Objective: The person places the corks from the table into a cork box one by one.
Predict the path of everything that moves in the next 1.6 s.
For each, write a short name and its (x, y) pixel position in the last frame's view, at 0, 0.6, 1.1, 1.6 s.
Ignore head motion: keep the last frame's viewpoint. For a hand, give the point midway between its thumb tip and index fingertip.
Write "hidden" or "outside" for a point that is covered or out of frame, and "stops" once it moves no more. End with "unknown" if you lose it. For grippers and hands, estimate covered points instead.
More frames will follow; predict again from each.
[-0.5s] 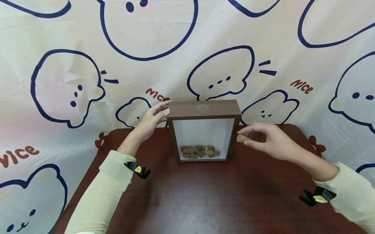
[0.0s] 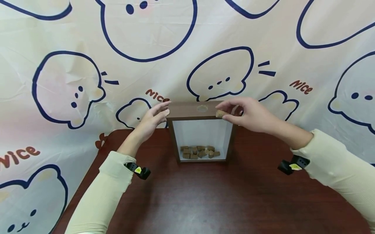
small tan cork: (220, 114) (203, 104) (204, 99) hidden
right hand: (216, 114) (200, 105) (202, 99) unknown

